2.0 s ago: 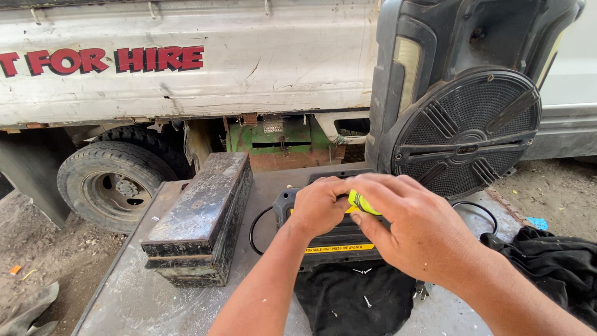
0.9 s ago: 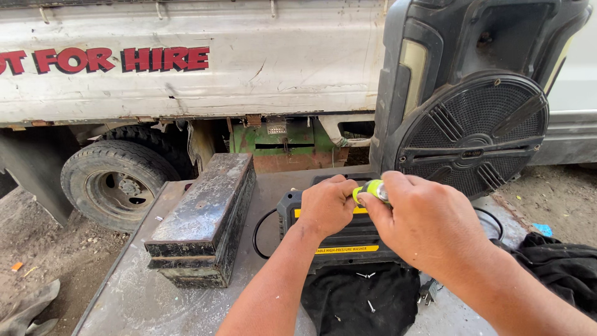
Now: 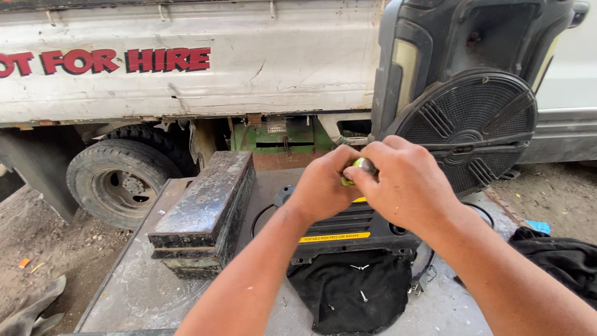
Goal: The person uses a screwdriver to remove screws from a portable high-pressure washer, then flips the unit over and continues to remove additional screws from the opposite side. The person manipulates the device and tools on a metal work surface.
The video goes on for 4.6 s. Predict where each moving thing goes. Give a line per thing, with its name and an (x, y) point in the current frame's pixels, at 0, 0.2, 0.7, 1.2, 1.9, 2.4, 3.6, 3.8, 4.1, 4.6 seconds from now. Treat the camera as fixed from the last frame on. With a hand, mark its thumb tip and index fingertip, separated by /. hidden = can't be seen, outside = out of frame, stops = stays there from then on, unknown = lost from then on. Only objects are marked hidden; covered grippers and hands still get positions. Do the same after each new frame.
left hand: (370, 184)/(364, 160) (363, 186)/(365, 164) (365, 188)/(365, 162) (365, 185)/(356, 164) (368, 192)/(367, 161) (370, 186)/(349, 171) (366, 186)/(359, 167) (362, 193)/(364, 168) (356, 183)/(345, 169) (362, 188)/(352, 171)
right hand: (353, 172)/(364, 162) (361, 173)/(356, 145) (355, 178)/(360, 161) (354, 175)/(365, 168) (349, 176)/(364, 168) (357, 185)/(370, 171) (356, 178)/(369, 174) (367, 186)/(344, 166) (350, 178)/(370, 172) (356, 189)/(349, 166)

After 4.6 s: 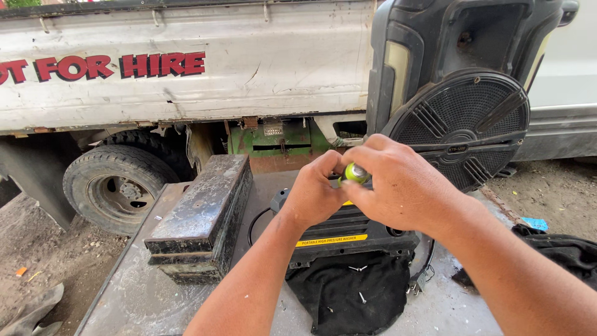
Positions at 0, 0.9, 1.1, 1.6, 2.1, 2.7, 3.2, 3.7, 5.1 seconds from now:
left hand: (359, 185)/(349, 168) (362, 188)/(361, 163) (359, 178)/(352, 156) (355, 176)/(347, 167) (357, 186)/(357, 166) (354, 182)/(358, 157) (355, 186)/(358, 165) (355, 187)/(356, 160) (354, 182)/(343, 173)
right hand: (352, 186)/(346, 163) (363, 179)/(341, 157) (347, 184)/(331, 158) (341, 185)/(332, 158) (357, 188)/(334, 165) (353, 189)/(333, 166) (364, 184)/(345, 174) (360, 186)/(340, 165) (349, 181)/(346, 158)

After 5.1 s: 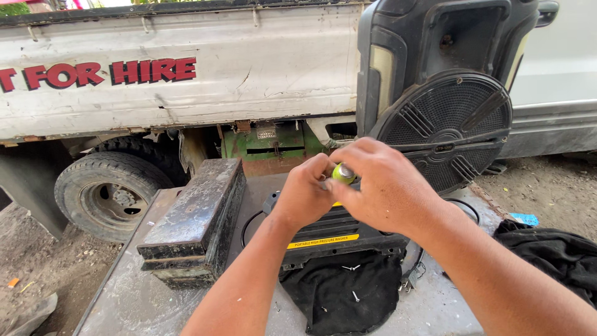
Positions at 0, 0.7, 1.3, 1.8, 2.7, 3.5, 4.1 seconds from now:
left hand: (344, 184)/(333, 176) (349, 184)/(339, 168) (351, 185)/(346, 162) (351, 186)/(347, 161) (349, 189)/(348, 163) (346, 188)/(346, 168) (345, 186)/(338, 173)
right hand: (336, 184)/(333, 162) (340, 176)/(345, 169) (344, 184)/(343, 169) (341, 176)/(344, 165) (340, 179)/(335, 156) (344, 183)/(337, 171) (338, 184)/(354, 175)

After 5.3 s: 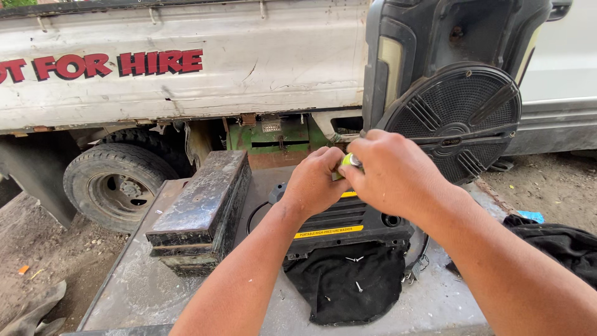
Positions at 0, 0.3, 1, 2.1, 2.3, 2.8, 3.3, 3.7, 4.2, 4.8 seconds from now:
green and black screwdriver: (345, 165) (351, 172) (353, 175) (262, 159) (270, 166) (325, 162) (327, 160) (321, 160) (320, 134) (253, 162)
black and yellow portable pressure washer: (340, 213) (340, 213) (340, 213) (344, 225) (348, 227) (346, 230) (342, 232) (343, 235) (342, 229) (351, 218)
left hand: (349, 177)/(344, 164) (352, 185)/(354, 170) (355, 185)/(355, 169) (281, 156)/(272, 152) (291, 163)/(282, 157) (326, 174)/(318, 162) (331, 180)/(328, 174) (325, 179)/(323, 176) (331, 152)/(320, 144) (277, 167)/(266, 163)
right hand: (352, 170)/(359, 163) (360, 180)/(340, 175) (358, 179)/(344, 180) (351, 180)/(348, 166) (354, 180)/(353, 167) (350, 185)/(353, 169) (350, 188)/(355, 174) (351, 190)/(358, 174) (351, 185)/(352, 171) (351, 180)/(356, 168)

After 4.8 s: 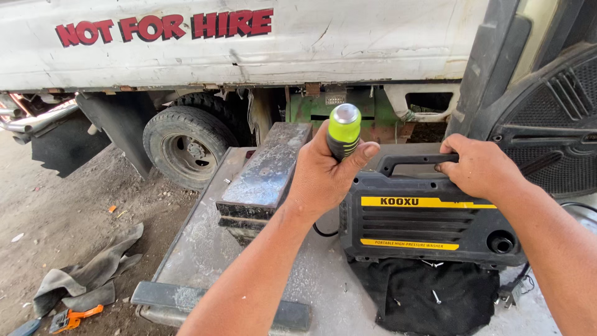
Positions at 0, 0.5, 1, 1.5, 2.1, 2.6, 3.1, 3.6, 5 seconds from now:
green and black screwdriver: (342, 138) (357, 159) (362, 199) (367, 198) (369, 202) (326, 187) (334, 196) (353, 177) (358, 184)
black and yellow portable pressure washer: (429, 211) (435, 213) (434, 215) (427, 218) (429, 217) (424, 211) (438, 209) (442, 212) (443, 210)
left hand: (374, 148)/(356, 140) (392, 172)/(373, 160) (390, 210)/(375, 186) (394, 202)/(374, 184) (405, 210)/(360, 171) (345, 192)/(336, 175) (349, 207)/(341, 185) (353, 206)/(348, 190) (352, 216)/(350, 195)
right hand: (441, 168)/(448, 155) (442, 170)/(449, 154) (440, 171)/(447, 157) (436, 170)/(444, 154) (437, 170)/(436, 159) (440, 167)/(445, 151) (437, 167)/(452, 149) (373, 198)/(394, 146) (370, 206)/(385, 160)

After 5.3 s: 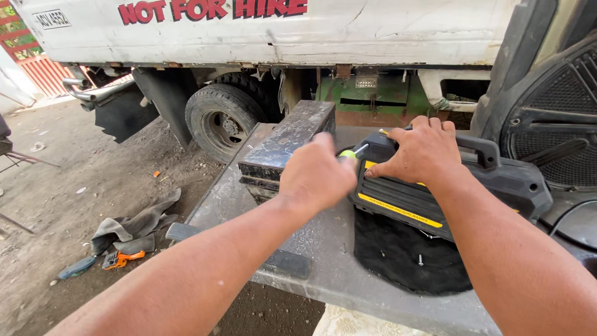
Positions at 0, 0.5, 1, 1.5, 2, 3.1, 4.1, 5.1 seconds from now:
left hand: (353, 166)/(331, 148) (337, 190)/(339, 168) (350, 179)/(350, 161) (337, 148)/(327, 163) (337, 173)/(333, 158) (338, 182)/(346, 164) (338, 184)/(332, 158) (355, 168)/(336, 151)

